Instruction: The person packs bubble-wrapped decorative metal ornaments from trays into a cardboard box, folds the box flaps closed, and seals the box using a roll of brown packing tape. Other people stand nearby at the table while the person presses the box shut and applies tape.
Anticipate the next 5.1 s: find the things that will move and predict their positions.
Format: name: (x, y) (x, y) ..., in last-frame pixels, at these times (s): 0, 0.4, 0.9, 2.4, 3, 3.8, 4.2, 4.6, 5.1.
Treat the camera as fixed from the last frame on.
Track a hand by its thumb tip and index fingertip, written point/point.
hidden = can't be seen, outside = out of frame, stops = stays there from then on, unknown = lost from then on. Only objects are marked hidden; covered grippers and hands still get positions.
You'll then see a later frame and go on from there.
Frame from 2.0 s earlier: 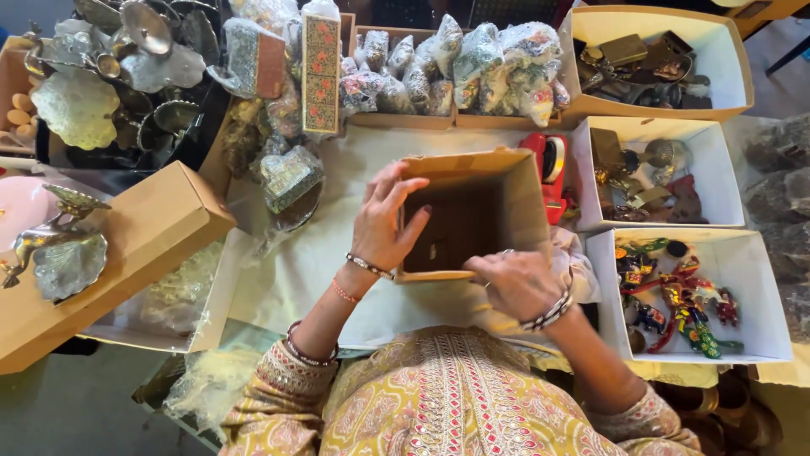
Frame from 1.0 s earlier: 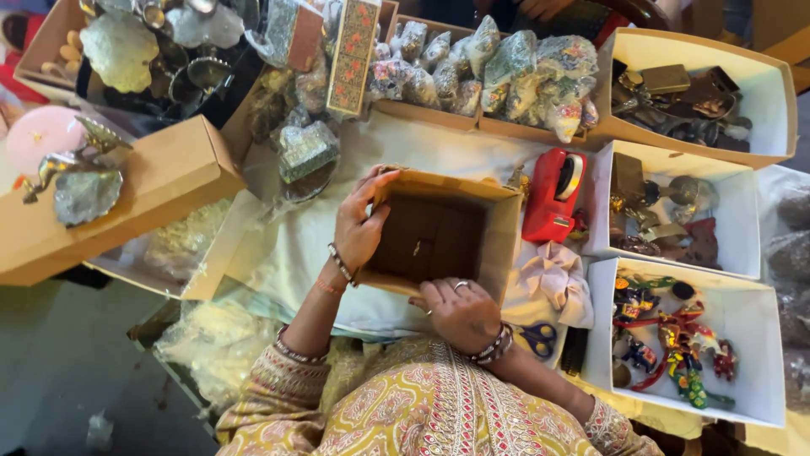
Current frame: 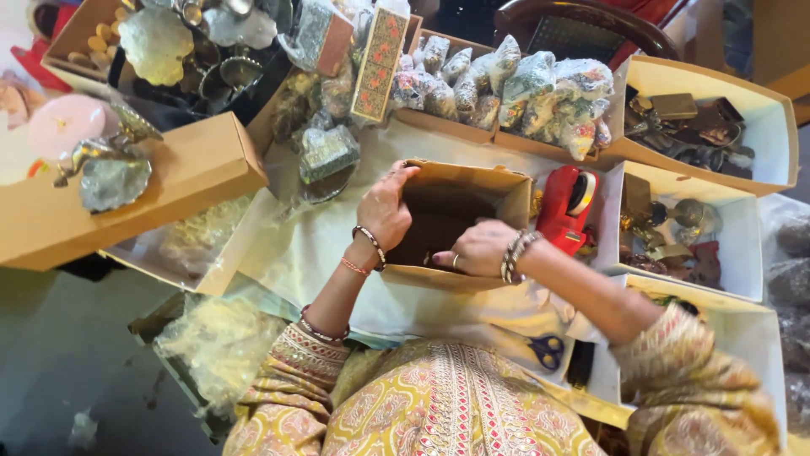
brown cardboard box: (456, 225) (458, 225) (470, 225) (465, 219) (469, 222) (475, 224) (474, 237) stops
left hand: (396, 200)/(416, 171) (398, 194)/(418, 170) (408, 200)/(427, 169) (383, 235)/(394, 185) (429, 178)/(433, 135) (444, 178)/(468, 154) (446, 181)/(469, 155) (443, 187)/(468, 152) (474, 175)/(516, 162)
right hand: (440, 262)/(476, 264) (467, 258)/(486, 250) (550, 264)/(550, 245) (533, 236)/(549, 208) (533, 240)/(551, 211) (463, 249)/(470, 257) (473, 317)/(487, 304) (458, 277)/(473, 272) (446, 273)/(468, 278)

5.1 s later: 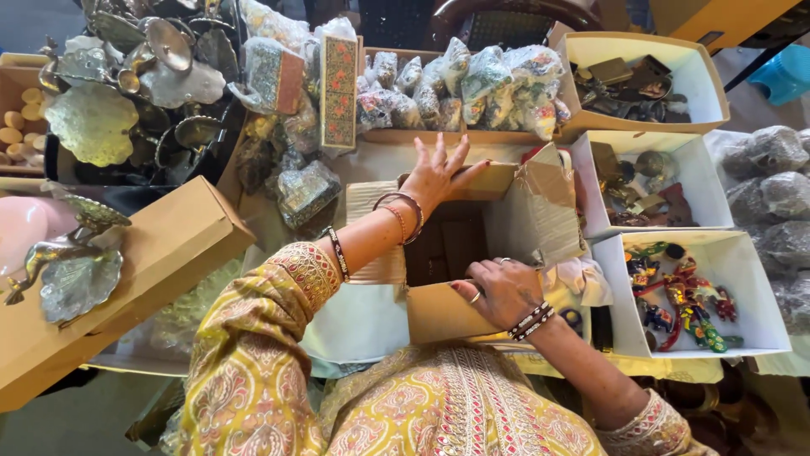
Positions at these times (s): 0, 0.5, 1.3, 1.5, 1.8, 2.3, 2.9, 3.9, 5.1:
brown cardboard box: (471, 243) (470, 238) (463, 244) (465, 240) (465, 237) (464, 234) (457, 244) (457, 235) (465, 234)
bubble-wrapped grey-green block: (308, 193) (308, 193) (308, 193) (308, 193) (310, 180) (312, 185) (415, 144) (427, 214) (427, 214)
left hand: (449, 179)/(487, 158) (438, 123)/(446, 108) (442, 177)/(427, 176) (390, 142)/(406, 147) (330, 193)/(296, 159) (334, 200)/(293, 172) (420, 198)/(373, 98) (324, 131)/(322, 120) (392, 241)/(401, 192)
right hand: (455, 285)/(476, 283) (457, 291)/(476, 287) (504, 256)/(537, 200) (515, 252)/(541, 201) (515, 248)/(541, 201) (515, 246)/(541, 201) (508, 250)/(533, 205) (506, 253)/(532, 209) (421, 233)/(411, 218)

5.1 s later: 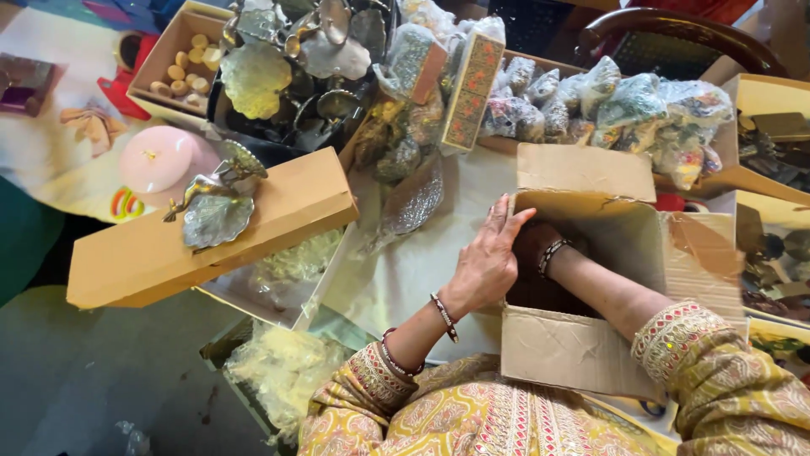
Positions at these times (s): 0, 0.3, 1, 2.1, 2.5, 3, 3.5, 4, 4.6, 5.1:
brown cardboard box: (585, 266) (587, 267) (581, 270) (574, 254) (586, 247) (589, 227) (594, 257) (581, 276) (588, 286) (592, 285)
plastic-wrapped teal and white ornament bundle: (629, 109) (629, 109) (629, 109) (629, 109) (629, 109) (629, 109) (615, 88) (711, 105) (588, 263) (578, 276)
left hand: (503, 251)/(528, 207) (503, 253)/(533, 212) (500, 256)/(532, 217) (497, 266)/(526, 222) (499, 272)/(530, 226) (504, 270)/(540, 227) (512, 263)/(532, 229) (499, 268)/(519, 214) (517, 255)/(533, 203) (531, 238)/(544, 185)
right hand: (512, 248)/(505, 231) (503, 254)/(490, 230) (534, 271)/(537, 259) (607, 108)/(626, 81) (613, 59)/(608, 23) (597, 124)/(587, 71) (624, 112)/(619, 78) (716, 154)/(770, 91) (631, 292)/(591, 278) (625, 307)/(584, 296)

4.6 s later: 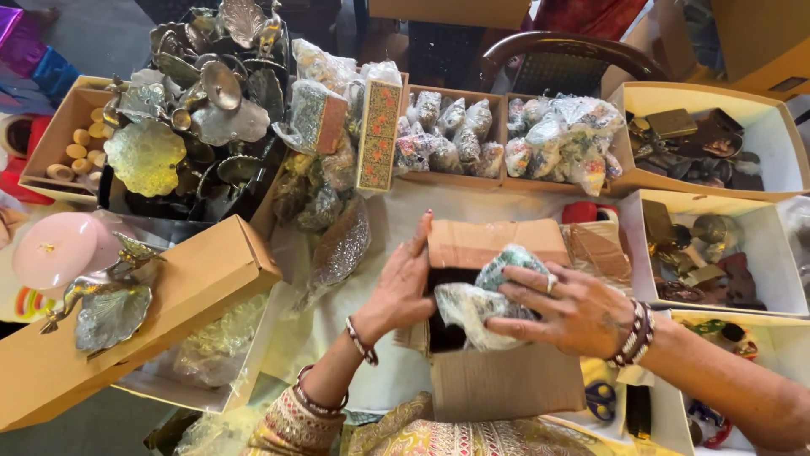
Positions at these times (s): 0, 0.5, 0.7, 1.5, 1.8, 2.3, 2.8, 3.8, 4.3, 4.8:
brown cardboard box: (500, 319) (500, 320) (498, 320) (498, 304) (497, 287) (487, 279) (483, 276) (492, 285) (474, 274) (472, 276)
plastic-wrapped teal and white ornament bundle: (494, 298) (494, 307) (491, 310) (464, 284) stops
plastic-wrapped multicoloured ornament: (582, 118) (582, 118) (582, 118) (582, 118) (582, 118) (557, 120) (567, 110) (452, 284) stops
plastic-wrapped blue ornament: hidden hidden hidden hidden hidden hidden hidden (579, 124) (554, 120) (580, 128)
left hand: (431, 297)/(438, 243) (438, 279)/(441, 226) (436, 283)/(443, 238) (438, 229)/(430, 218) (433, 247)/(437, 210) (425, 247)/(429, 214) (423, 248)/(426, 215) (430, 243)/(435, 213) (412, 245)/(419, 218) (410, 244)/(417, 217)
right hand: (529, 326)/(487, 320) (528, 341)/(488, 336) (524, 346)/(485, 340) (529, 293)/(466, 278) (563, 182)/(536, 178) (544, 157)/(547, 103) (559, 131)/(571, 115) (585, 167)/(576, 151) (548, 160)/(549, 118) (599, 129)/(599, 124)

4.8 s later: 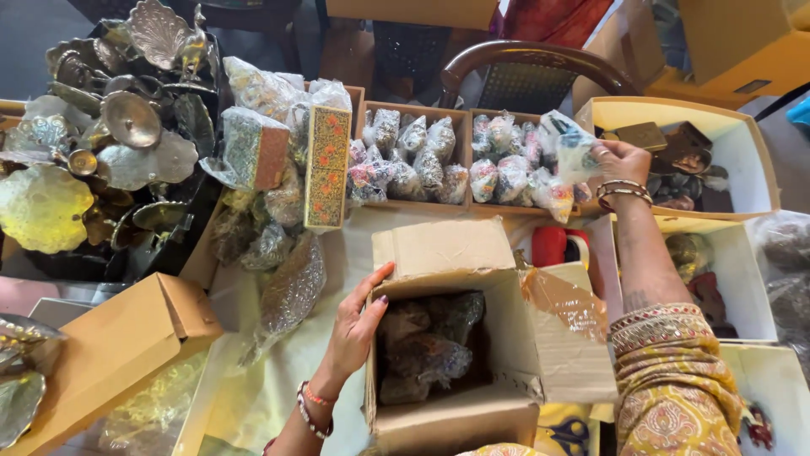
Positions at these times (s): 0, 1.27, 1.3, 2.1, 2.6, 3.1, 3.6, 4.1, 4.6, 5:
brown cardboard box: (453, 339) (471, 355) (472, 355) (472, 356) (475, 349) (471, 352) (475, 356) (460, 350) (452, 345) (452, 348)
plastic-wrapped blue ornament: (570, 146) (443, 351) (440, 362) (455, 342) (465, 338) (464, 323) (492, 361) stops
left hand: (381, 303)/(389, 268) (400, 300)/(409, 264) (399, 301)/(410, 264) (398, 299)/(408, 263) (397, 296)/(407, 261) (397, 298)/(407, 263) (398, 300)/(408, 265) (382, 301)/(393, 269) (377, 300)/(389, 267) (376, 299)/(389, 269)
right hand: (591, 147)/(591, 142) (448, 387)/(421, 359) (452, 386)/(423, 360) (503, 330)/(503, 314) (507, 338)/(503, 329) (515, 344)/(511, 331) (503, 337)/(525, 318) (512, 199)/(518, 155) (479, 197)/(490, 163) (515, 193)/(535, 161)

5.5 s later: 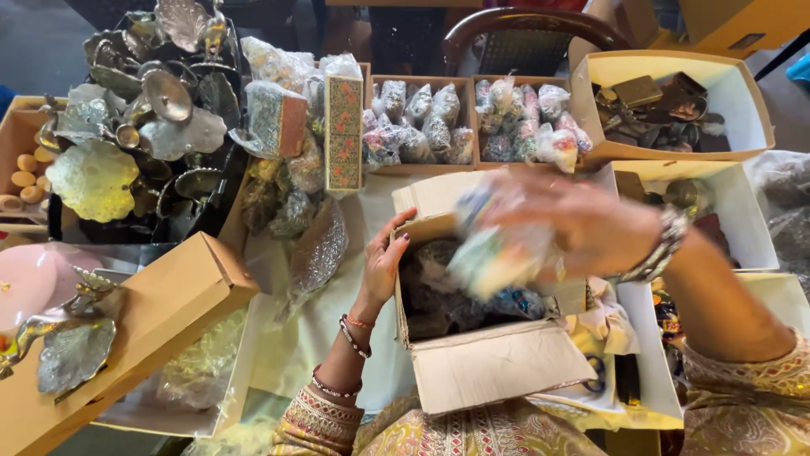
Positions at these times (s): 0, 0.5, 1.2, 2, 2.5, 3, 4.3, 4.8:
brown cardboard box: (478, 285) (472, 282) (472, 275) (477, 280) (483, 283) (484, 280) (462, 270) (462, 269)
plastic-wrapped red and green ornament: (500, 247) (418, 265) stops
plastic-wrapped green and orange ornament: (556, 146) (556, 146) (530, 132) (560, 181) (468, 284) (450, 304) stops
left hand: (404, 239)/(415, 212) (398, 239)/(407, 212) (398, 234)/(407, 207) (403, 235)/(415, 209) (405, 236)/(417, 211) (405, 235)/(417, 211) (390, 245)/(400, 219) (390, 246)/(401, 220)
right hand: (532, 277)/(495, 209) (546, 114)/(549, 102) (542, 143)/(547, 130) (610, 191)/(572, 148) (487, 276)/(481, 245) (468, 327)/(462, 317) (473, 131)/(473, 84) (489, 117)/(491, 96)

